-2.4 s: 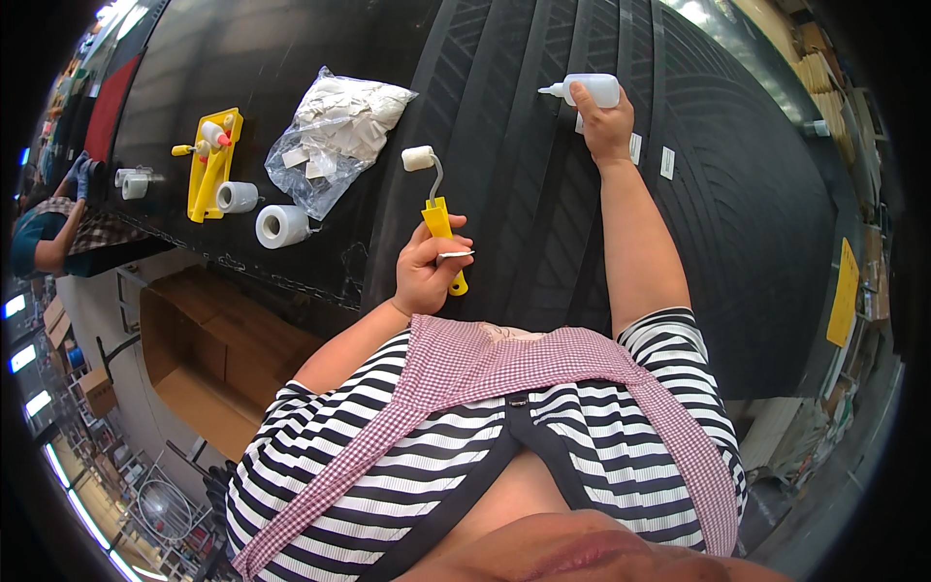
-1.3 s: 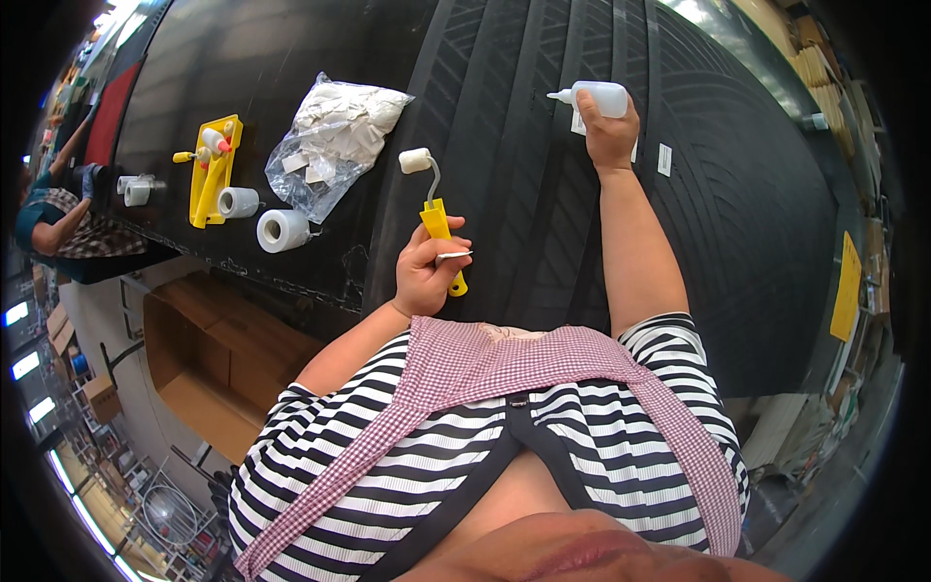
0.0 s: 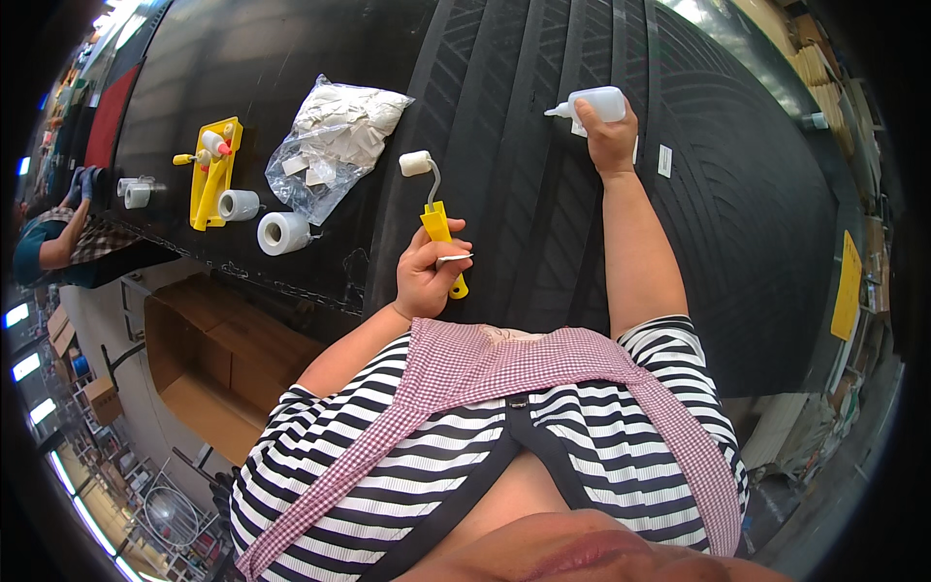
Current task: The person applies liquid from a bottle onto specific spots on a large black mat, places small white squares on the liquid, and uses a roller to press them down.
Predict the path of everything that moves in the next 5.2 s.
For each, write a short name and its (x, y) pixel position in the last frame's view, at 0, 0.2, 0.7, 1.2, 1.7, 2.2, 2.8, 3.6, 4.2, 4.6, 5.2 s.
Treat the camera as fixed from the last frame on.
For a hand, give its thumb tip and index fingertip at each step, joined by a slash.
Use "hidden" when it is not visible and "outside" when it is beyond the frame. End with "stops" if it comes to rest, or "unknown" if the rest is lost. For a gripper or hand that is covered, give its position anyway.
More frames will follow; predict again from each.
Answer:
translucent squeeze bottle: (594, 106) (588, 104) (590, 107) (589, 106) (588, 92) (591, 93) (588, 98) (688, 190) (707, 206) stops
small yellow-handled roller: (435, 221) (436, 222) (436, 223) (435, 222) (435, 221) (435, 221) (436, 221) (434, 220) (445, 205) (490, 202) (452, 206)
stack of white labels: (454, 258) (454, 258) (454, 258) (453, 259) (454, 259) (455, 259) (455, 259) (451, 255) (459, 228) (504, 230) (467, 226)
left hand: (471, 261)/(467, 256) (469, 260)/(468, 257) (471, 261)/(468, 256) (470, 261)/(468, 256) (469, 261)/(468, 257) (469, 261)/(469, 256) (469, 261)/(469, 257) (467, 258)/(465, 252) (473, 225)/(475, 213) (517, 227)/(519, 213) (480, 224)/(482, 215)
right hand: (581, 99)/(587, 97) (576, 99)/(580, 97) (575, 101)/(581, 99) (577, 97)/(583, 96) (573, 85)/(582, 85) (574, 85)/(586, 85) (575, 91)/(581, 90) (696, 184)/(688, 181) (713, 214)/(700, 182) (536, 234)/(533, 215) (552, 205)/(551, 201)

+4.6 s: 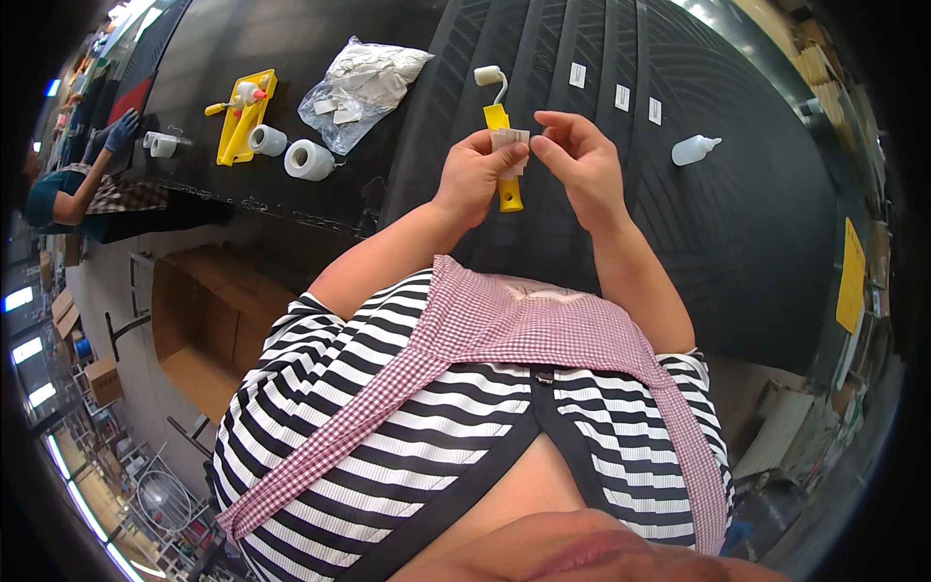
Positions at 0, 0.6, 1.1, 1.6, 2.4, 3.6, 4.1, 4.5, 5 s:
small yellow-handled roller: (498, 124) (464, 134) (453, 150) (451, 152) (450, 150) (550, 118) (551, 99) (547, 109) (551, 96)
stack of white labels: (511, 148) (477, 153) (468, 180) (466, 182) (466, 181) (505, 150) (506, 178) stops
small white label: hidden (538, 139) (542, 76) (544, 67) (542, 66) (541, 58) stops
left hand: (521, 142)/(523, 137) (489, 148)/(491, 144) (481, 187)/(478, 178) (479, 188)/(476, 178) (479, 187)/(476, 178) (510, 159)/(513, 152) (510, 186)/(511, 182) stops
right hand: (538, 142)/(535, 128) (552, 129)/(551, 128) (549, 70)/(554, 71) (551, 60)/(555, 62) (549, 58)/(553, 61) (536, 156)/(557, 120) (548, 124)/(560, 102) (545, 135)/(558, 114) (547, 124)/(560, 103)

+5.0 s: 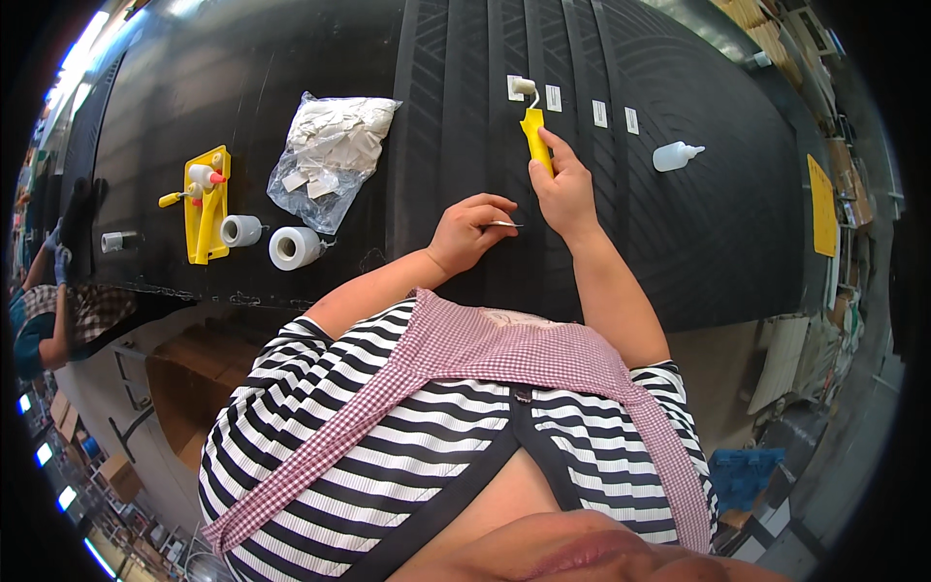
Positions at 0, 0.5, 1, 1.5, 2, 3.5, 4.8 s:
small yellow-handled roller: (534, 129) (529, 115) (538, 110) (528, 116) (526, 104) (532, 97) (530, 153)
right hand: (536, 161)/(542, 134) (531, 141)/(536, 118) (539, 138)/(544, 111) (530, 142)/(534, 116) (528, 128)/(533, 103) (537, 119)/(540, 96) (532, 188)/(539, 156)

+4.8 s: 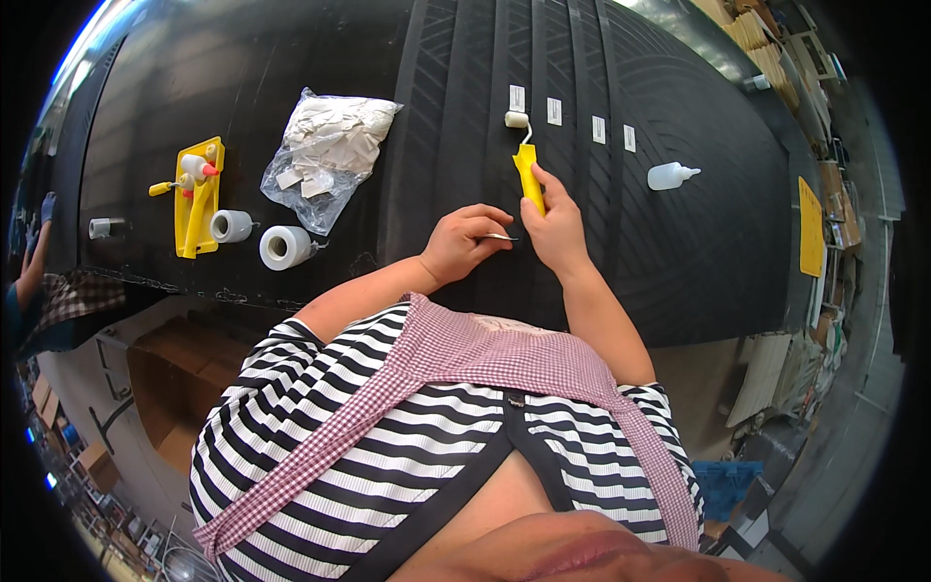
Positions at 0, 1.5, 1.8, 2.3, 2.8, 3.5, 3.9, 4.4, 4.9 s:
translucent squeeze bottle: (669, 176) (669, 176) (669, 176) (613, 128) (527, 78) (509, 87) (508, 87) (506, 100) (521, 92)
small yellow-handled roller: (527, 164) (501, 203) (425, 194) (395, 211) stops
stack of white labels: (499, 237) (511, 246) (450, 228) (425, 244) (434, 251) stops
left hand: (507, 244)/(504, 237) (519, 238)/(523, 236) (464, 235)/(465, 230) (439, 248)/(438, 242) (446, 255)/(444, 251) stops
right hand: (527, 200)/(536, 168) (502, 255)/(518, 229) (632, 188)/(660, 196) (618, 135)/(614, 127) (529, 73)/(529, 75) (491, 82)/(496, 86) (490, 82)/(495, 87) (491, 95)/(495, 98) (504, 83)/(512, 88)

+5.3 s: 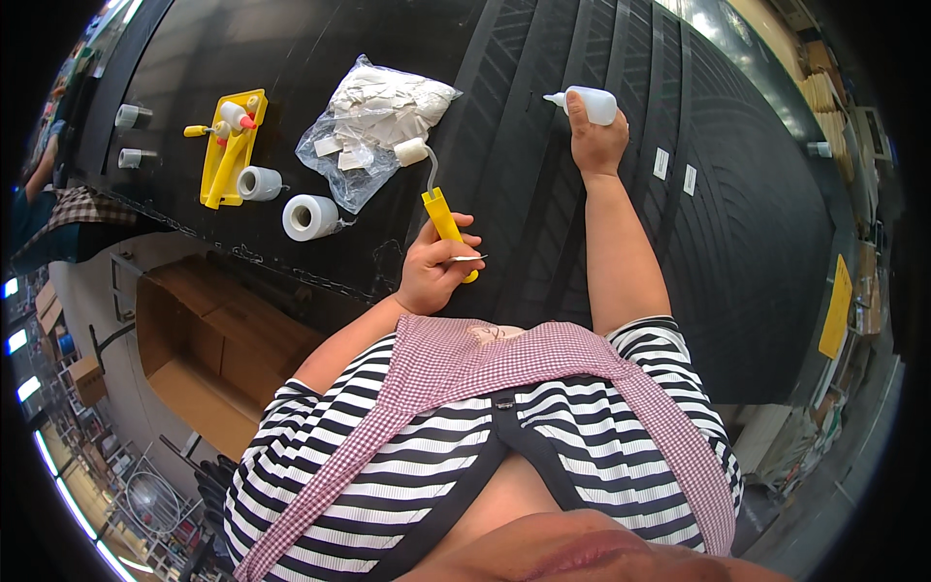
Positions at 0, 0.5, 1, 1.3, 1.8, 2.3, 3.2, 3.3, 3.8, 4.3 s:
translucent squeeze bottle: (588, 105) (587, 114) (580, 114) (585, 115) (580, 96) (589, 102) (592, 110) (626, 121) (669, 224) (670, 231)
small yellow-handled roller: (436, 208) (436, 208) (435, 207) (436, 208) (436, 208) (435, 207) (435, 207) (437, 208) (434, 202) (490, 173)
stack of white labels: (467, 259) (467, 257) (466, 257) (465, 258) (467, 259) (467, 259) (466, 259) (465, 257) (455, 242) (509, 211)
left hand: (478, 262)/(477, 259) (478, 262)/(478, 259) (477, 261)/(478, 258) (478, 262)/(479, 258) (477, 262)/(478, 258) (477, 263)/(478, 259) (477, 262)/(478, 258) (476, 261)/(477, 257) (470, 247)/(472, 240) (525, 214)/(526, 198)
right hand: (568, 94)/(580, 101) (569, 106)/(577, 109) (564, 105)/(568, 109) (571, 104)/(577, 108) (563, 87)/(570, 93) (572, 91)/(577, 98) (584, 98)/(583, 105) (635, 112)/(612, 110) (680, 217)/(666, 226) (649, 256)/(621, 229)

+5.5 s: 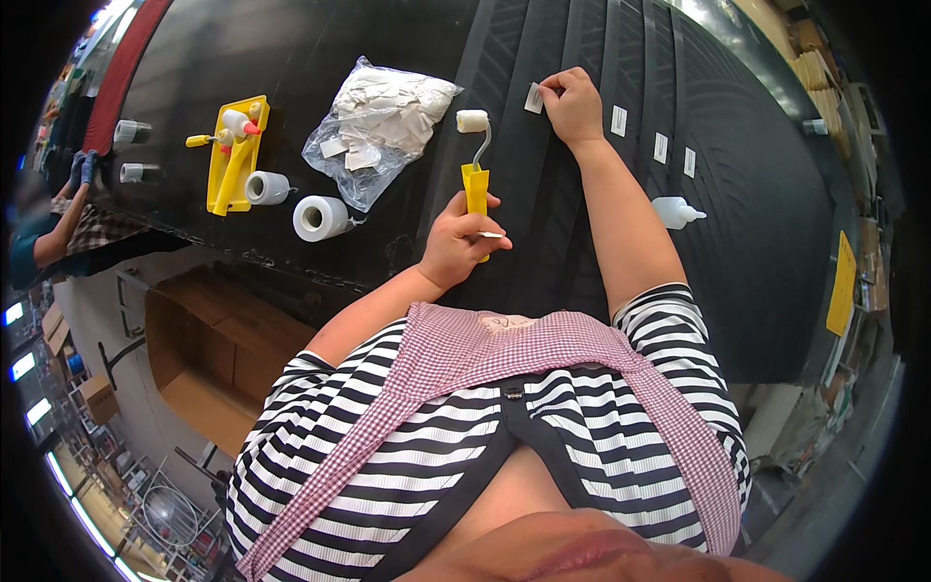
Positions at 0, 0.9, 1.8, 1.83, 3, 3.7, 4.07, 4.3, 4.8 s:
translucent squeeze bottle: (675, 212) (675, 212) (675, 212) (675, 212) (675, 212) (675, 212) (675, 212) (675, 212) (674, 191)
small yellow-handled roller: (476, 185) (475, 187) (547, 149) (546, 146) (545, 139) (542, 160) (530, 209) (467, 191) (424, 204)
stack of white labels: (492, 234) (489, 238) (496, 218) (497, 221) (505, 231) (503, 230) (505, 249) (478, 231) (432, 251)
left hand: (508, 245)/(500, 235) (508, 248)/(500, 238) (508, 231)/(506, 226) (509, 233)/(506, 228) (518, 245)/(511, 235) (516, 242)/(510, 235) (521, 252)/(525, 245) (498, 242)/(498, 240) (450, 266)/(445, 254)
right hand: (543, 88)/(544, 88) (547, 92)/(546, 92) (538, 196)/(550, 153) (539, 193)/(550, 150) (543, 188)/(548, 145) (537, 211)/(546, 167) (523, 268)/(551, 231) (531, 261)/(544, 249) (657, 179)/(674, 178)

